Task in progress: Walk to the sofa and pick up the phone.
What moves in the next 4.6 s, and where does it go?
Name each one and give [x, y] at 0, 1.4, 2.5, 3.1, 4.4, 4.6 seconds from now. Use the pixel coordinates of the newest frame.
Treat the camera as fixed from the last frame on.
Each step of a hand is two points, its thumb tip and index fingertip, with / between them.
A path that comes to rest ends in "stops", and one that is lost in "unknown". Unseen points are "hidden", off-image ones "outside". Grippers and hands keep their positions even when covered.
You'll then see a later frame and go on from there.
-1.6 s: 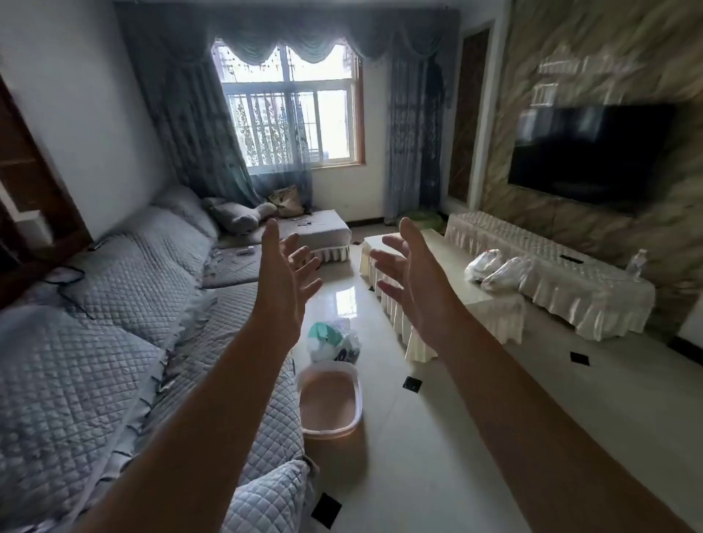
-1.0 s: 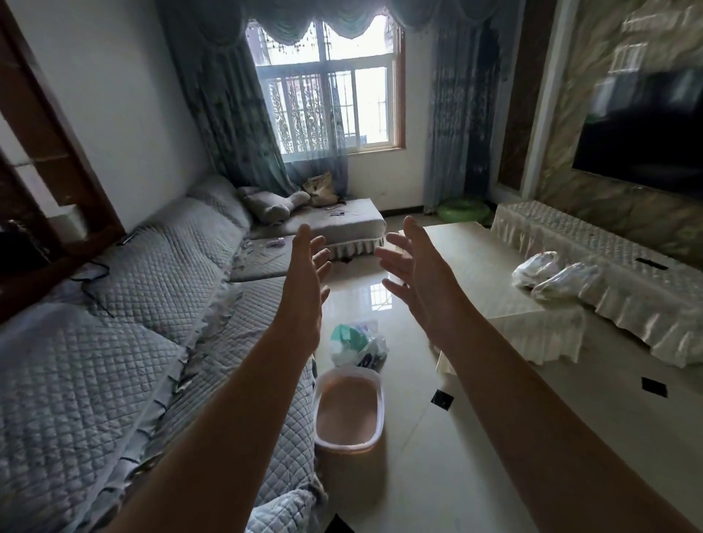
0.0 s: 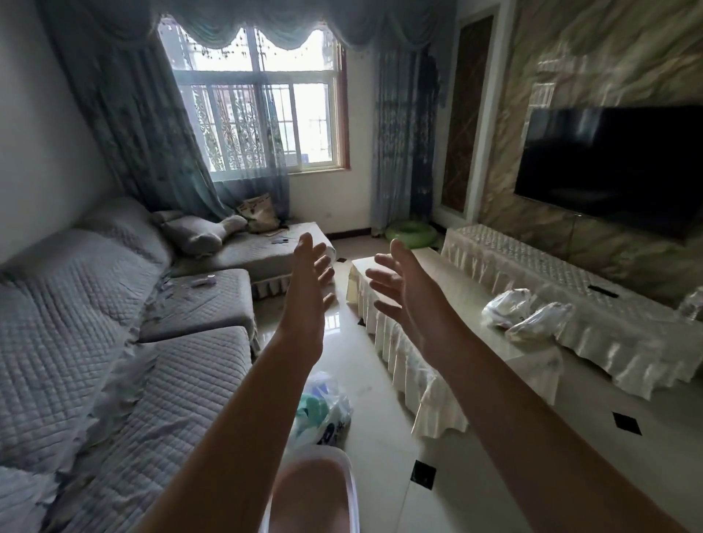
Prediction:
left hand: [307, 236]/[329, 238] [355, 177]/[361, 181] [344, 152]/[345, 158] [326, 148]/[329, 152] [293, 143]/[292, 148] [291, 143]/[289, 148]
right hand: [391, 243]/[369, 253] [395, 178]/[385, 185] [370, 157]/[362, 163] [350, 149]/[343, 155] [310, 146]/[304, 152] [307, 145]/[301, 151]

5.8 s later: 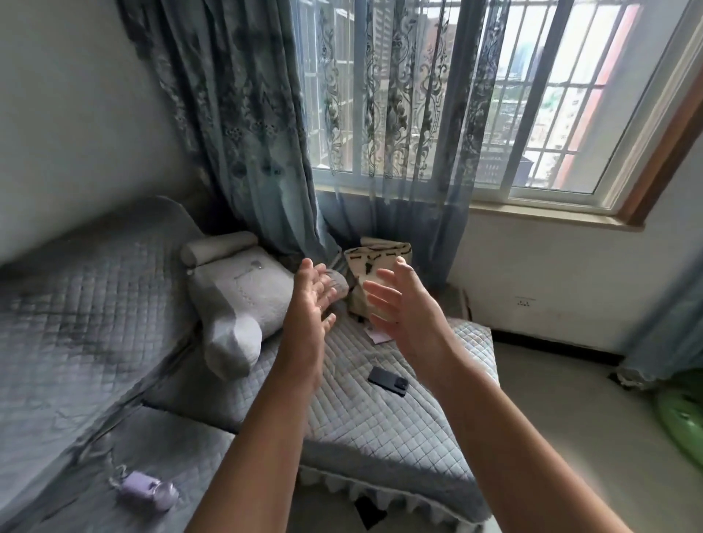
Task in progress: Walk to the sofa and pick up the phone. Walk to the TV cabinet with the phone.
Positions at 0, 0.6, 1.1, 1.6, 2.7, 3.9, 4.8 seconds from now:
black smartphone: [388, 381] [388, 381] [388, 381] [388, 381] [388, 381] [392, 385] [407, 309]
left hand: [306, 261]/[332, 259] [358, 215]/[365, 221] [375, 203]/[382, 210] [382, 227]/[390, 237] [395, 339]/[396, 343] [392, 393]/[386, 379] [416, 309]/[405, 304]
right hand: [395, 260]/[372, 268] [405, 221]/[387, 228] [421, 204]/[406, 214] [415, 227]/[406, 236] [417, 333]/[411, 339] [424, 354]/[417, 358] [446, 290]/[439, 296]

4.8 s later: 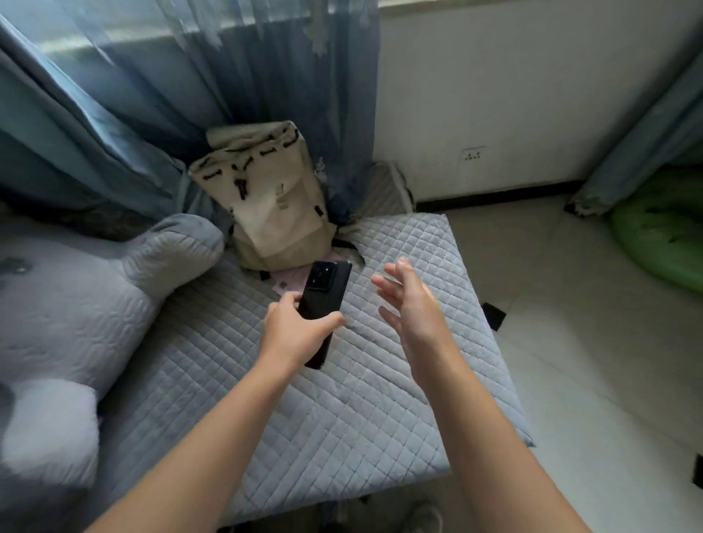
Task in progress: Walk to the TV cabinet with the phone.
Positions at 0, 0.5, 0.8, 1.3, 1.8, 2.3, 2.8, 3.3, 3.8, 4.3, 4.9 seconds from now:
black smartphone: [323, 308] [442, 82] hidden hidden hidden hidden hidden hidden hidden hidden hidden
left hand: [342, 313]/[315, 296] [523, 61]/[459, 137] unknown
right hand: [398, 260]/[381, 263] outside/[563, 82] unknown

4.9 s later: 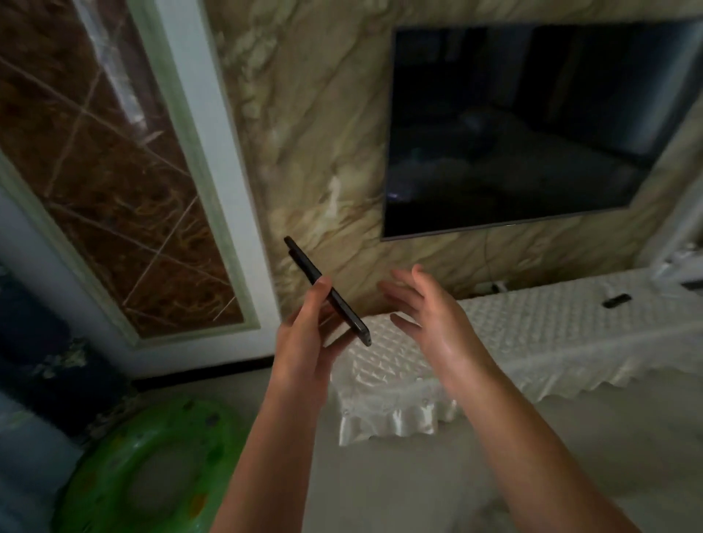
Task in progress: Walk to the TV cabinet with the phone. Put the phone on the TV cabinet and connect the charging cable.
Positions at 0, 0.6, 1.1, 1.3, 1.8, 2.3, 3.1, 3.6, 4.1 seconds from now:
black smartphone: [328, 292] [393, 240] [423, 232] [436, 236] [418, 237] [376, 270] [365, 345] [367, 343] [364, 331]
left hand: [334, 280]/[343, 292] [402, 232]/[405, 249] [431, 222]/[429, 235] [444, 226]/[441, 239] [424, 226]/[424, 239] [379, 260]/[380, 271] [373, 339]/[362, 347] [378, 340]/[358, 340] [377, 326]/[349, 327]
right hand: [412, 269]/[387, 268] [460, 236]/[445, 237] [465, 216]/[449, 219] [481, 219]/[465, 223] [460, 216]/[447, 218] [405, 235]/[396, 242] [387, 312]/[383, 321] stops

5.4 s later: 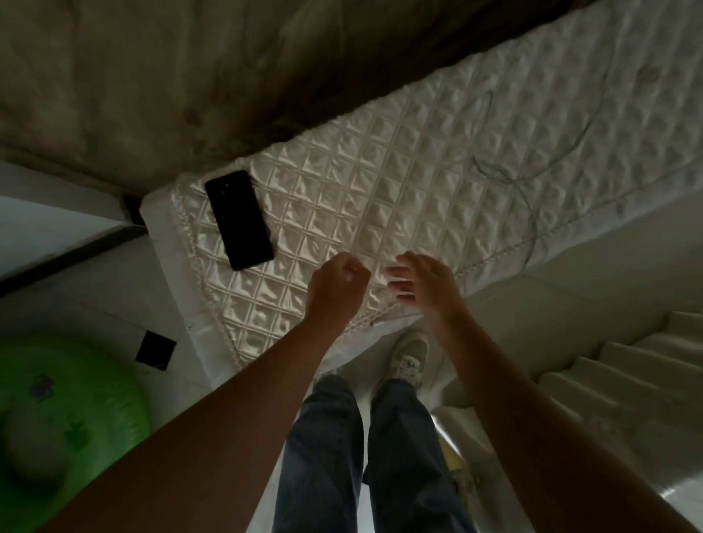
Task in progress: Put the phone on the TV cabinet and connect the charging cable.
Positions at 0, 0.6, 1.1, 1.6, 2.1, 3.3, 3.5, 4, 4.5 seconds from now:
white charging cable: [516, 185] [516, 182] [504, 181] [487, 175] [487, 173] [487, 174] [485, 173] [491, 179] [490, 177]
left hand: [364, 269]/[364, 274] [347, 290]/[347, 294] [311, 283]/[311, 282] [236, 234]/[228, 239] [236, 230]/[217, 239] stops
right hand: [402, 257]/[392, 263] [396, 328]/[392, 315] [355, 284]/[352, 295] [272, 278]/[269, 287] [260, 287]/[252, 294] [259, 279]/[247, 285] [255, 280]/[241, 284] [267, 267]/[269, 279] [263, 270]/[262, 278]

